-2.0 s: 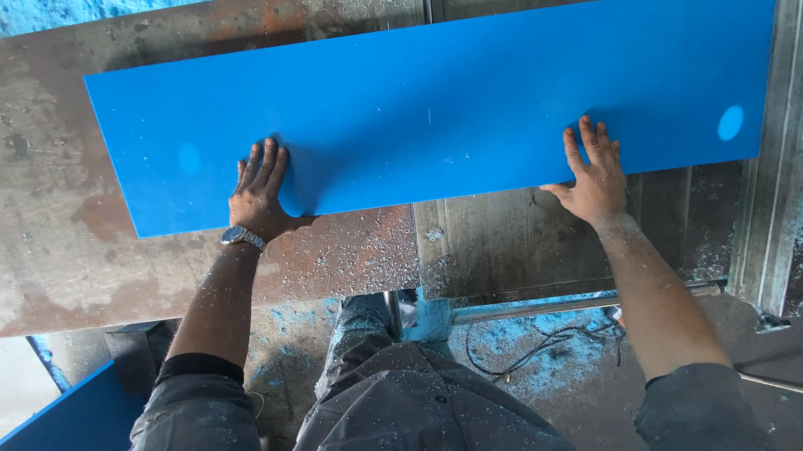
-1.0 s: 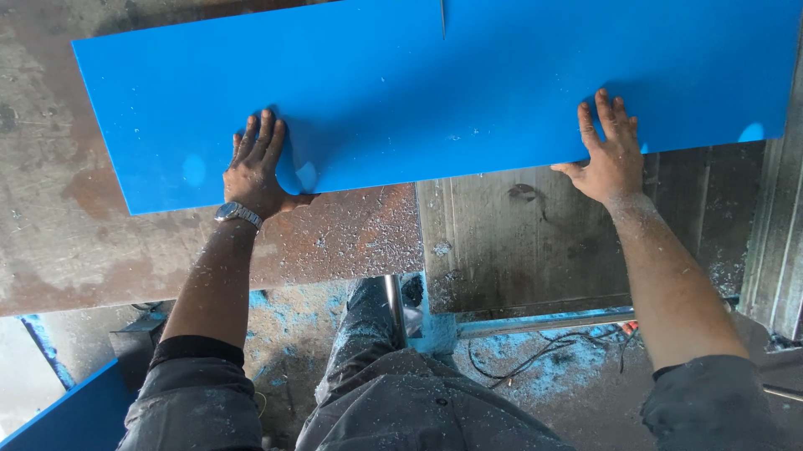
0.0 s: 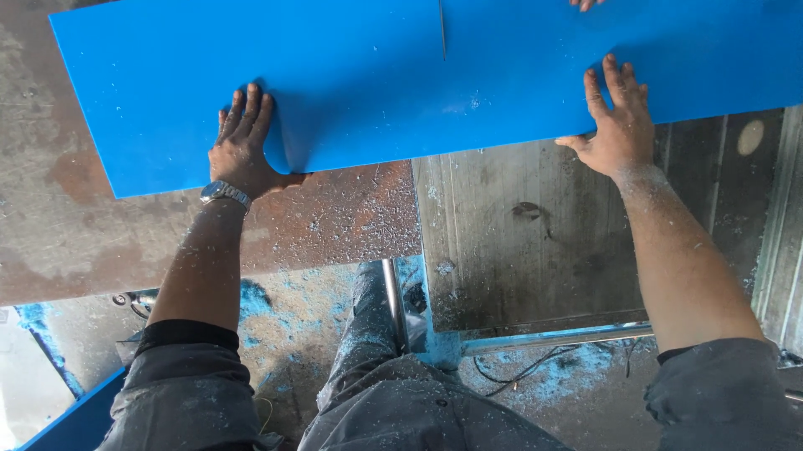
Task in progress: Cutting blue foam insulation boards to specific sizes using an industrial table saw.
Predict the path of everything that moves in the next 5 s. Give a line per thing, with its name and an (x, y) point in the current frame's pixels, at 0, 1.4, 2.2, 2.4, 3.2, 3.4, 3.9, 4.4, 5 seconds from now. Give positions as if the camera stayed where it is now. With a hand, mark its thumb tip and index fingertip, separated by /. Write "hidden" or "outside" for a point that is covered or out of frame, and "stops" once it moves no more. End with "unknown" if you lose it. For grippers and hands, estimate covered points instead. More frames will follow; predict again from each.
blue foam board: (433, 73) (381, 44) (215, 50) (216, 96) (261, 243) (262, 265) (328, 320) (503, 322) (572, 270)
left hand: (302, 187)/(266, 96) (296, 135)/(258, 39) (271, 158)/(216, 73) (285, 193)/(226, 121) (255, 309)/(225, 290) (176, 321)/(136, 333) (216, 356)/(198, 355) (383, 385)/(352, 357) (454, 335)/(407, 311)
right hand: (557, 143)/(589, 70) (556, 94)/(591, 22) (640, 69)/(659, 42) (611, 215)/(638, 193) (432, 302)/(453, 271) (392, 312)/(422, 275) (447, 381)/(479, 352) (611, 366)/(654, 359) (649, 330)/(707, 309)

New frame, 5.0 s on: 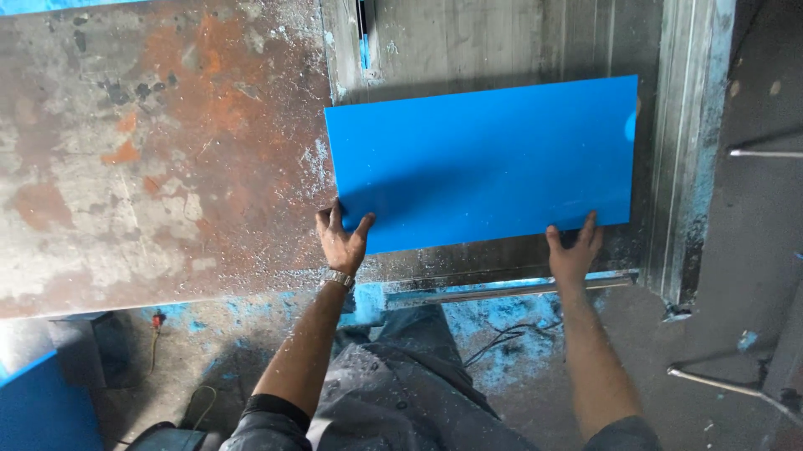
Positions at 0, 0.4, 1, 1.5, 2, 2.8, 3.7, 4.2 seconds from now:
blue foam board: (484, 165) (495, 143) (512, 162) (524, 147) (513, 140) (514, 129) stops
left hand: (374, 218)/(333, 201) (380, 202)/(345, 183) (398, 200)/(358, 187) (489, 240)/(475, 176) (490, 237)/(499, 170) (507, 230)/(510, 166) (502, 231)/(510, 169) (502, 233)/(509, 172)
right hand: (547, 228)/(595, 214) (559, 214)/(609, 200) (572, 230)/(624, 221) (540, 239)/(570, 192) (516, 228)/(533, 167) (516, 110)/(542, 52) (511, 84)/(542, 53) (511, 79)/(541, 54)

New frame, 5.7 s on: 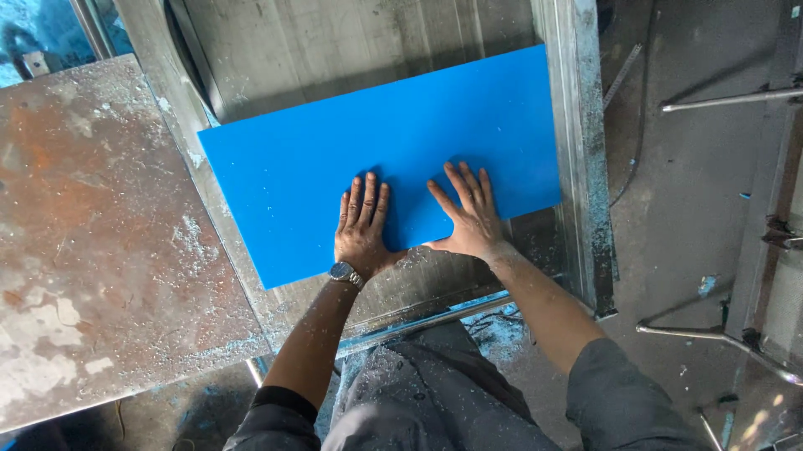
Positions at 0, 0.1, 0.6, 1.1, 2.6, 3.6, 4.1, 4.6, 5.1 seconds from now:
blue foam board: (391, 164) (390, 161) (367, 163) (350, 169) (356, 134) (371, 55) (356, 11) outside outside
left hand: (407, 257)/(385, 183) (405, 255)/(384, 180) (409, 247)/(383, 171) (406, 242)/(383, 163) (396, 213)/(371, 134) (395, 172)/(368, 81) (386, 144)/(356, 48) (380, 123)/(350, 18) (378, 120)/(349, 13)
right hand: (427, 245)/(430, 182) (427, 244)/(430, 180) (428, 236)/(433, 173) (422, 227)/(428, 169) (416, 203)/(417, 147) (413, 159)/(413, 97) (404, 132)/(403, 64) (398, 110)/(397, 38) (398, 104)/(395, 31)

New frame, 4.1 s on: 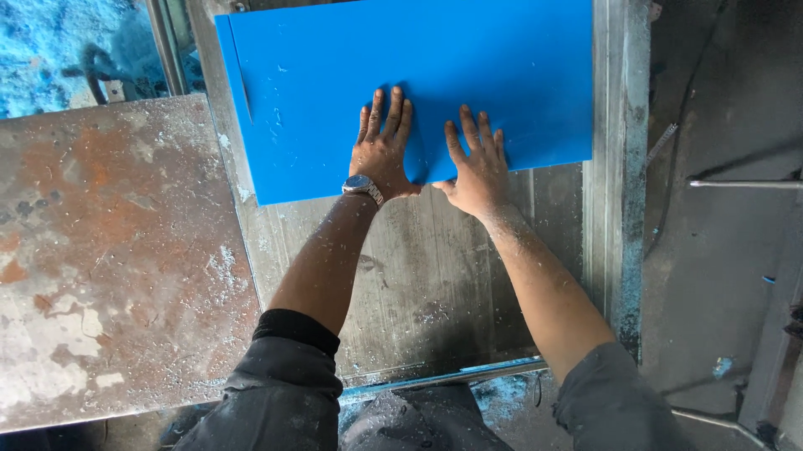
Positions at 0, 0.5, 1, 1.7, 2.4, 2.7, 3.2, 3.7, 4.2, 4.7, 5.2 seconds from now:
blue foam board: (417, 88) (399, 65) (392, 66) (408, 17) outside outside hidden hidden hidden hidden hidden
left hand: (417, 195)/(405, 100) (414, 173)/(404, 72) (412, 169)/(404, 66) (405, 97)/(405, 11) (435, 320)/(433, 307) (369, 373)/(364, 362) (172, 371)/(136, 361) (134, 360)/(79, 340) (96, 311)/(36, 289) (43, 274)/(8, 240) outside
right hand: (437, 184)/(448, 122) (435, 163)/(447, 97) (435, 157)/(446, 89) (431, 230)/(440, 200) (432, 245)/(438, 218) (435, 239)/(443, 211) (415, 307)/(436, 285) (337, 360)/(362, 345) (198, 424)/(210, 410) (143, 391)/(161, 386) (139, 349)/(156, 352)

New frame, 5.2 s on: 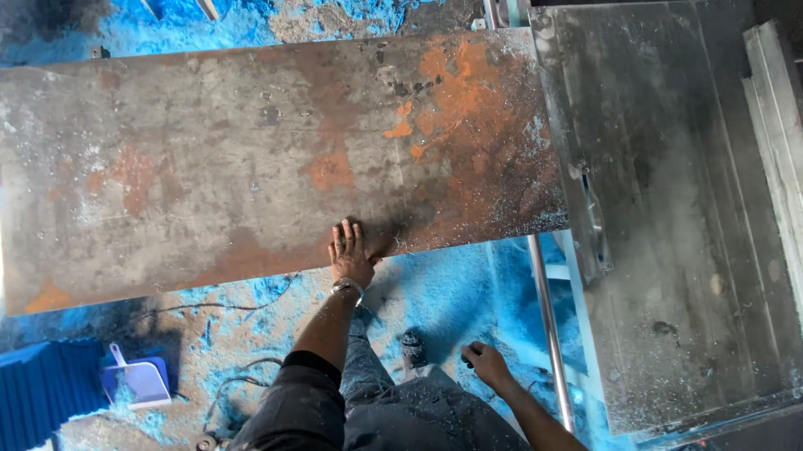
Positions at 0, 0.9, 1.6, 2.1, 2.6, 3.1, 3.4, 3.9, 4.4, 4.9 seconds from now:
left hand: (378, 255)/(354, 222) (342, 178)/(314, 146) (332, 155)/(302, 122) (298, 176)/(294, 164) (247, 194)/(244, 180) (250, 198)/(244, 178) (252, 198)/(245, 179) (248, 194)/(244, 180) (248, 218)/(250, 223) (222, 209)/(236, 214)
right hand: (461, 345)/(464, 356) (434, 304)/(431, 320) (416, 222)/(417, 239) (385, 236)/(383, 256) (353, 235)/(353, 254) (358, 251)/(358, 265) (353, 249)/(354, 262) (354, 249)/(355, 262) (352, 252)/(353, 265) (348, 251)/(351, 264)

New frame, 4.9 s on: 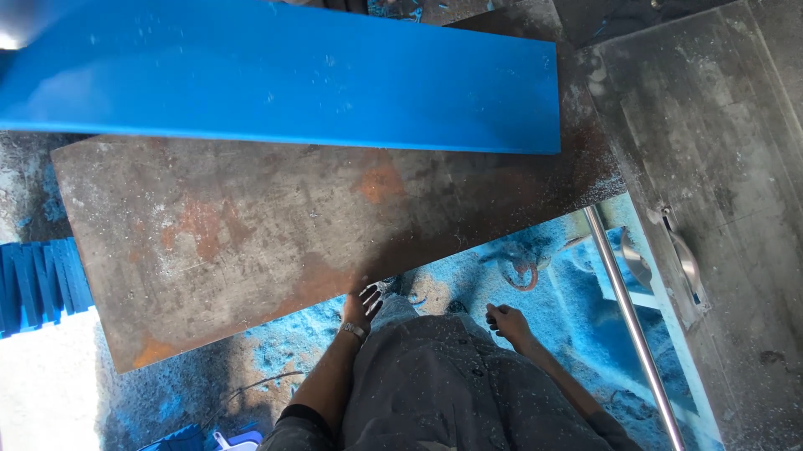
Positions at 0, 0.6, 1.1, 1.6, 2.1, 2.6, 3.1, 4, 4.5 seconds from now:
long blue foam board: (282, 78) (282, 78) (282, 78) (282, 78) (282, 78) (282, 78) (426, 399) (521, 435) (531, 377)
left hand: (363, 278)/(370, 278) (350, 284)/(353, 284) (344, 297)/(350, 300) (346, 362)/(355, 358) (370, 391)/(379, 390) outside outside outside outside
right hand: (488, 304)/(488, 315) (489, 316)/(490, 328) (506, 334)/(506, 347) (527, 358)/(531, 372) (549, 379)/(546, 390) (554, 401)/(548, 406) (561, 413)/(559, 426) (657, 442)/(664, 448) (657, 373)/(652, 379)

